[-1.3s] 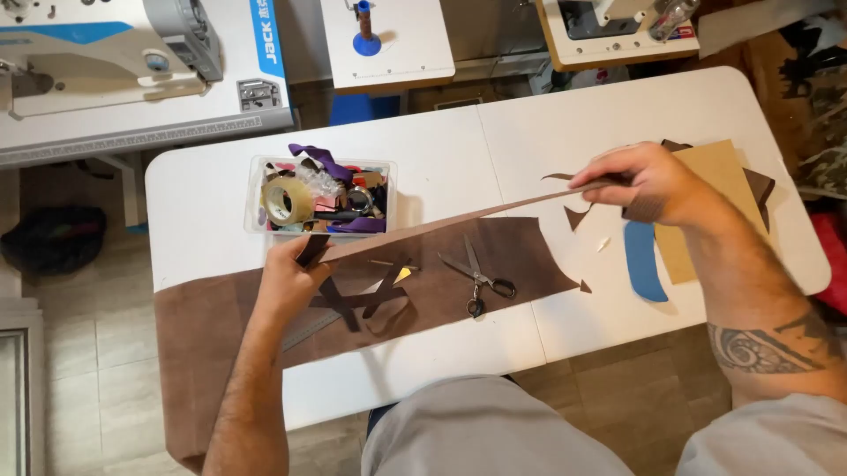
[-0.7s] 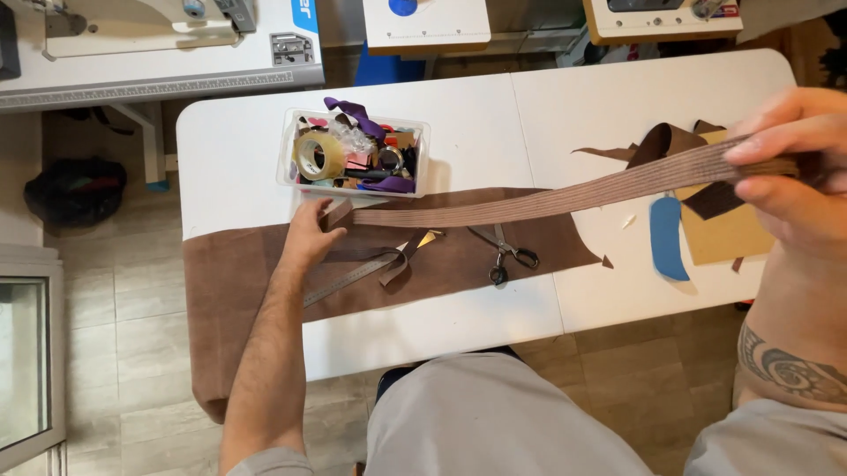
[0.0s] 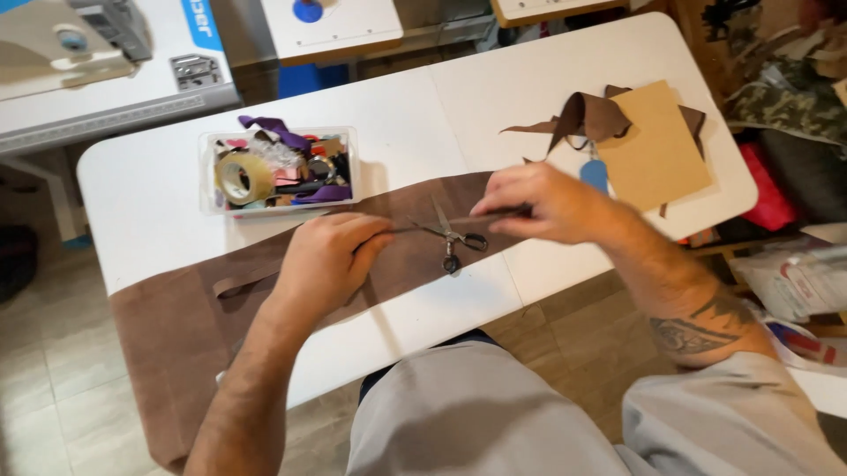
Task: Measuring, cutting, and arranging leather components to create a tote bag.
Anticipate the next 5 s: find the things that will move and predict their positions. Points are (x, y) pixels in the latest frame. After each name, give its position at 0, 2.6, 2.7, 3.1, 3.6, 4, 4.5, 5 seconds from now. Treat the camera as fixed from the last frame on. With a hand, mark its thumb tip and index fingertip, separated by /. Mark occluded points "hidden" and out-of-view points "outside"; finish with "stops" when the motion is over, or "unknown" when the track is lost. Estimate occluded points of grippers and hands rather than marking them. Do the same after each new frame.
long brown leather strap: (430, 227) (402, 205) stops
rectangular dark brown leather panel: hidden (846, 16) outside (674, 103) (544, 255) (467, 292) (443, 290) (392, 287)
folded brown leather piece: hidden (763, 91) (776, 76) (598, 161) (524, 263) (456, 292) (433, 291) (468, 272)
right hand: (486, 228)/(479, 215) outside outside (717, 98)/(724, 87) (606, 186)/(588, 193) (513, 230)/(517, 206) (518, 275)/(529, 261) (527, 280)/(534, 267)

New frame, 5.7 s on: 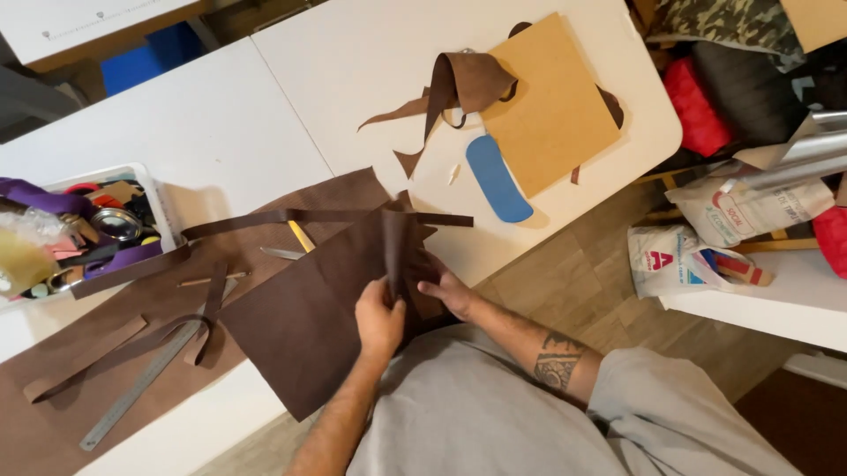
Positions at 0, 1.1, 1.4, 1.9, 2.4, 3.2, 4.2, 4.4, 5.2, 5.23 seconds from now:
long brown leather strap: (271, 217) (271, 217) (271, 217) (271, 217) (271, 217) (308, 191) (336, 271) (221, 160) (220, 148) (220, 148)
rectangular dark brown leather panel: (311, 317) (341, 307) (349, 317) (353, 348) (351, 308) stops
folded brown leather piece: (408, 258) (548, 79) stops
black-handled scissors: (299, 243) (299, 243) (299, 243) (300, 265) (352, 144) (441, 149) stops
left hand: (401, 299)/(395, 281) (305, 293)/(280, 273) (311, 297)/(298, 282) (327, 349)/(327, 352) (293, 290)/(295, 288) (278, 182)/(258, 186) (178, 371)/(204, 396) (161, 316)/(201, 324) (265, 302)/(241, 287) (267, 304)/(242, 287)
right hand: (410, 280)/(419, 252) (372, 235)/(360, 214) (334, 247)/(331, 235) (310, 273)/(310, 259) (363, 150)/(371, 157) (343, 212)/(346, 213) (422, 170)/(422, 184) (386, 147)/(381, 160) (353, 248)/(355, 236) (357, 248)/(358, 237)

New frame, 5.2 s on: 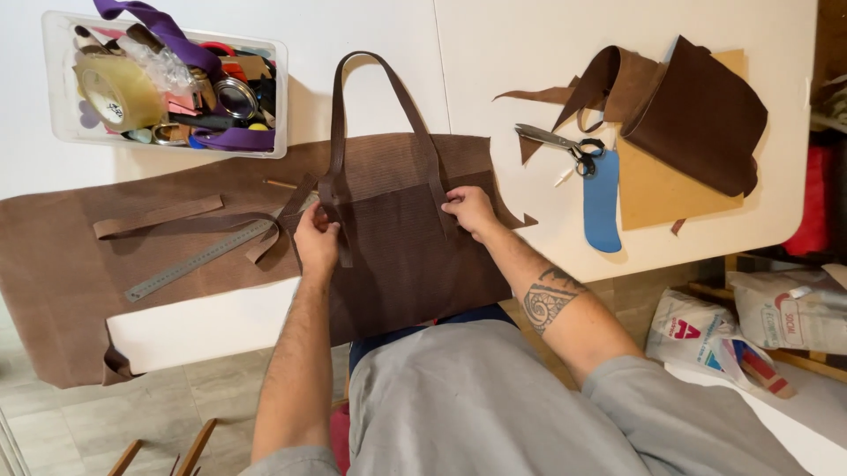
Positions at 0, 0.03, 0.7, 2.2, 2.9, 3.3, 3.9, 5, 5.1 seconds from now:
long brown leather strap: (360, 54) (360, 54) (365, 55) (365, 55) (365, 55) (368, 51) (369, 48) (397, 79) (397, 79)
left hand: (335, 226)/(317, 202) (336, 228)/(318, 202) (331, 251)/(320, 233) (341, 254)/(332, 228) (355, 257)/(346, 216) (338, 209)/(326, 191) (334, 163)/(327, 151) (338, 240)/(333, 222) (349, 252)/(336, 226)
right hand: (439, 207)/(443, 196) (442, 208)/(445, 198) (459, 218)/(457, 208) (462, 248)/(452, 229) (468, 251)/(449, 228) (447, 211)/(444, 191) (417, 114)/(422, 101) (463, 228)/(460, 208) (462, 236)/(459, 214)

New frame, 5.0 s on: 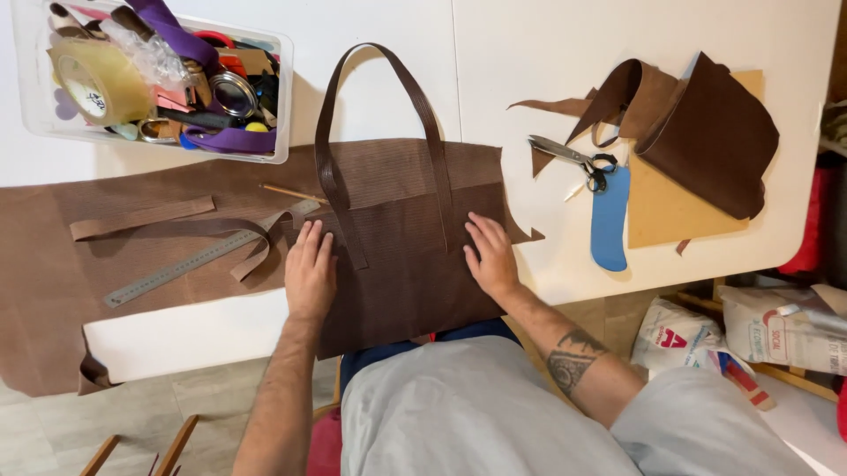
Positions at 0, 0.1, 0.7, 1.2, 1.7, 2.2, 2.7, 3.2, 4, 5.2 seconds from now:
left hand: (334, 249)/(329, 231) (345, 260)/(332, 233) (361, 264)/(345, 221) (353, 265)/(338, 221) (351, 264)/(344, 231) (348, 266)/(341, 232) (343, 263)/(341, 233) (345, 264)/(340, 232) (347, 263)/(341, 231) (319, 279)/(288, 265)
right hand: (467, 240)/(465, 219) (464, 249)/(463, 226) (453, 241)/(450, 215) (450, 247)/(452, 216) (447, 275)/(447, 243) (437, 281)/(447, 236) (455, 250)/(458, 220) (457, 240)/(446, 207) (455, 239)/(447, 207) (484, 257)/(497, 230)

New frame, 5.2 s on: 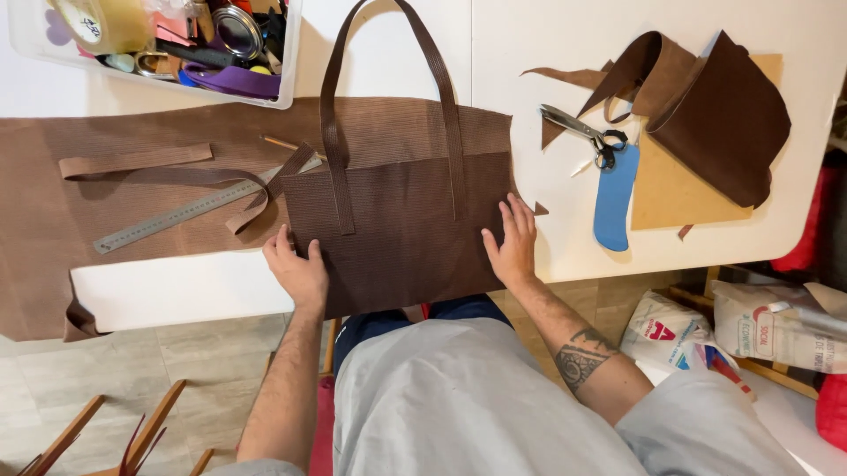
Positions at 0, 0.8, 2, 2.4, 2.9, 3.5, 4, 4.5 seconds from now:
long brown leather strap: (401, 4) (415, 17) (419, 22) (415, 18) (417, 17) (412, 8) (428, 37) (428, 37)
wooden pencil: (282, 143) (282, 143) (282, 143) (282, 143) (297, 134) stops
left hand: (315, 242)/(285, 225) (332, 192)/(332, 181) (351, 222)/(346, 200) (350, 192)/(345, 171) (347, 195)/(343, 170) (348, 219)/(344, 201) (352, 221)/(347, 186) (351, 234)/(348, 202)
right hand: (485, 230)/(500, 204) (485, 248)/(493, 222) (436, 245)/(451, 196) (437, 233)/(452, 196) (448, 196)/(450, 183) (459, 222)/(455, 197) (462, 203)/(457, 173) (457, 222)/(457, 190)

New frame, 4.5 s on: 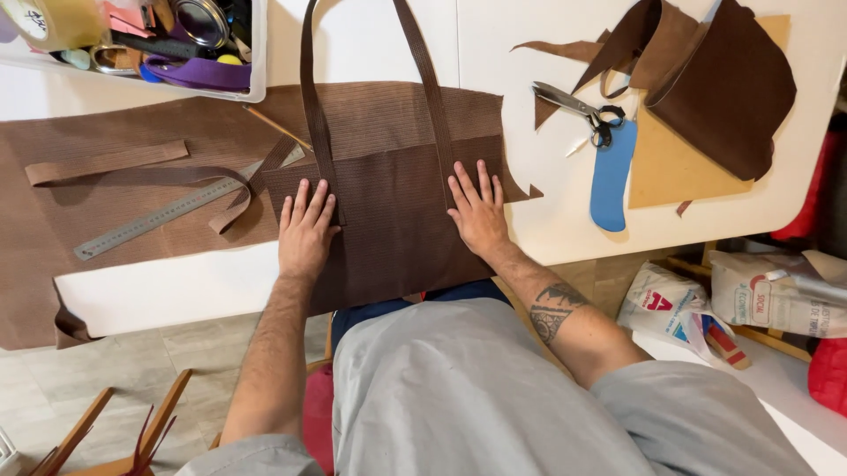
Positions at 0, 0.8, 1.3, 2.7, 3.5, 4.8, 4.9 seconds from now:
left hand: (340, 226)/(334, 193) (332, 218)/(328, 197) (323, 201)/(310, 178) (333, 230)/(329, 195) (334, 233)/(328, 196) stops
right hand: (449, 209)/(448, 176) (449, 204)/(449, 178) (449, 205)/(450, 178) (455, 211)/(450, 168) (459, 207)/(454, 173) (453, 211)/(454, 194) (453, 212)/(454, 194)

